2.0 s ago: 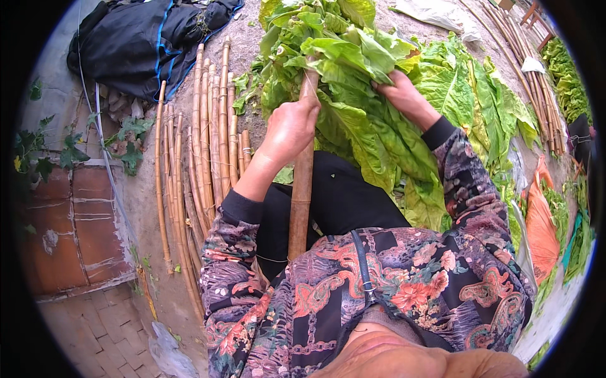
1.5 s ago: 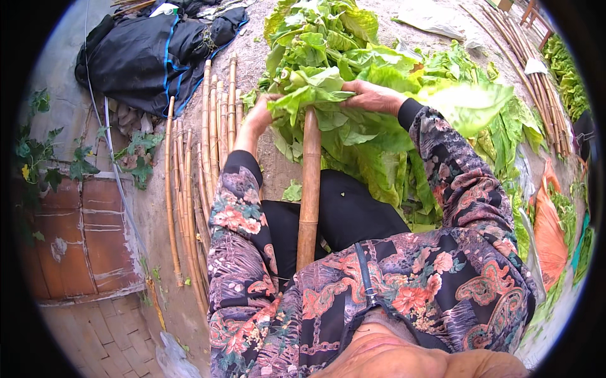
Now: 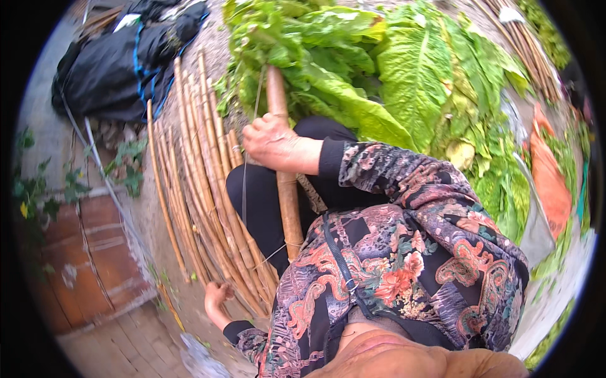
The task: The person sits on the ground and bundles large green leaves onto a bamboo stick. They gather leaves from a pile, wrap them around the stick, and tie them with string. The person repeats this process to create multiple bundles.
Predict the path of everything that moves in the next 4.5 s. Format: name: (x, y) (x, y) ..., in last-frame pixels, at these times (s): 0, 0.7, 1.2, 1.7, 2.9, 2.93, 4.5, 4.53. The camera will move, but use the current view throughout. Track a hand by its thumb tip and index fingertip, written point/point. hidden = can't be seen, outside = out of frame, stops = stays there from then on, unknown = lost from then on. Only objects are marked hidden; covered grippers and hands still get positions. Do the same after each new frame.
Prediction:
bunch of large green leaves: hidden (507, 198) (507, 198) (507, 198) (495, 193) (491, 198) (341, 118) (337, 117)
thin white string: (258, 99) (262, 191) hidden hidden hidden hidden (266, 192) (266, 192)
left hand: (224, 281)/(225, 284) (266, 82)/(270, 79) (254, 47)/(257, 45) (287, 61)/(281, 59) (294, 70)/(291, 69) (291, 70)/(288, 70) (303, 87)/(299, 71) (305, 93)/(297, 74)
right hand: (260, 144)/(261, 141) (304, 91)/(309, 50) (326, 67)/(335, 36) (460, 205)/(480, 205) (499, 195)/(500, 203) (499, 194)/(499, 205) (324, 113)/(313, 102) (329, 115)/(315, 111)

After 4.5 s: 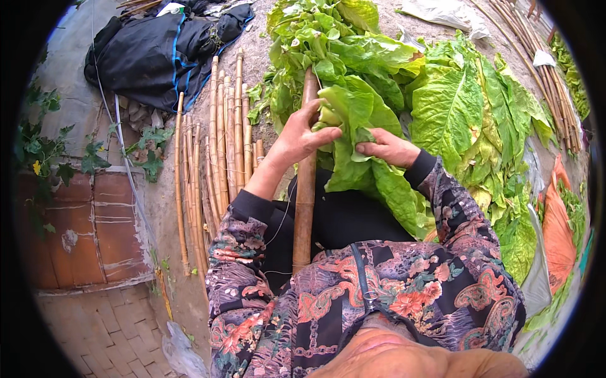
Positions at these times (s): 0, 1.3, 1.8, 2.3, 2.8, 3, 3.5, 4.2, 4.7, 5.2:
bunch of large green leaves: (365, 151) (332, 132) (320, 118) (331, 121) (331, 121) (331, 121) hidden hidden hidden hidden
bunch of large green leaves: (452, 252) (452, 252) (452, 252) (452, 252) (458, 230) (456, 209) (414, 145) (394, 120) (337, 123) (359, 114)
thin white string: (284, 213) hidden hidden hidden hidden hidden hidden (341, 88) (361, 86) (376, 84)
left hand: (338, 124)/(334, 103) (305, 65)/(301, 63) (330, 76)/(330, 66) (333, 73)/(334, 63) (335, 74)/(334, 65) (334, 81)/(327, 68) (351, 110)/(342, 80) (350, 115)/(348, 113) (287, 80)/(290, 83) (346, 94)/(346, 93)
right hand: (357, 147)/(344, 140) (309, 98)/(312, 96) (318, 101)/(317, 98) (470, 244)/(476, 248) (471, 210)/(476, 212) (466, 185)/(462, 181) (385, 89)/(388, 88) (360, 74)/(353, 62) (320, 74)/(322, 61) (470, 223)/(474, 229)

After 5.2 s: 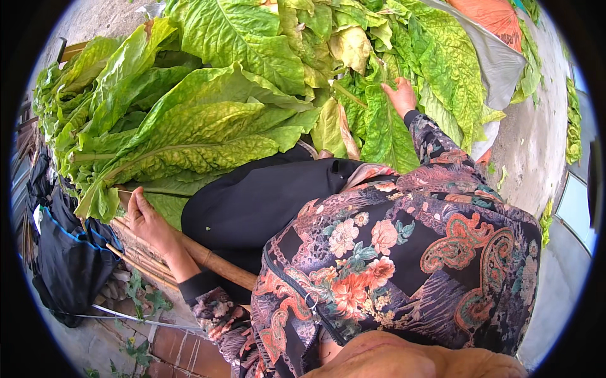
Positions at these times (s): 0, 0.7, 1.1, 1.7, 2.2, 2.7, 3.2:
bunch of crinkled green leaves: (383, 123) (286, 123) (221, 183) (313, 136) (303, 125) (200, 247) (182, 219)
thin white string: (123, 191) (130, 207) (135, 215) (141, 212) (137, 210) hidden hidden
left hand: (137, 195)/(138, 188) (142, 194)/(136, 182) (163, 215)/(153, 202) (162, 215)/(160, 202) (162, 214)/(157, 201) (170, 260)/(148, 254) (150, 242)/(149, 239)
right hand: (385, 85)/(395, 83) (250, 91)/(242, 89) (187, 170)/(184, 166) (251, 161)/(239, 152) (250, 158)/(239, 150) (191, 243)/(179, 229) (159, 225)/(157, 225)

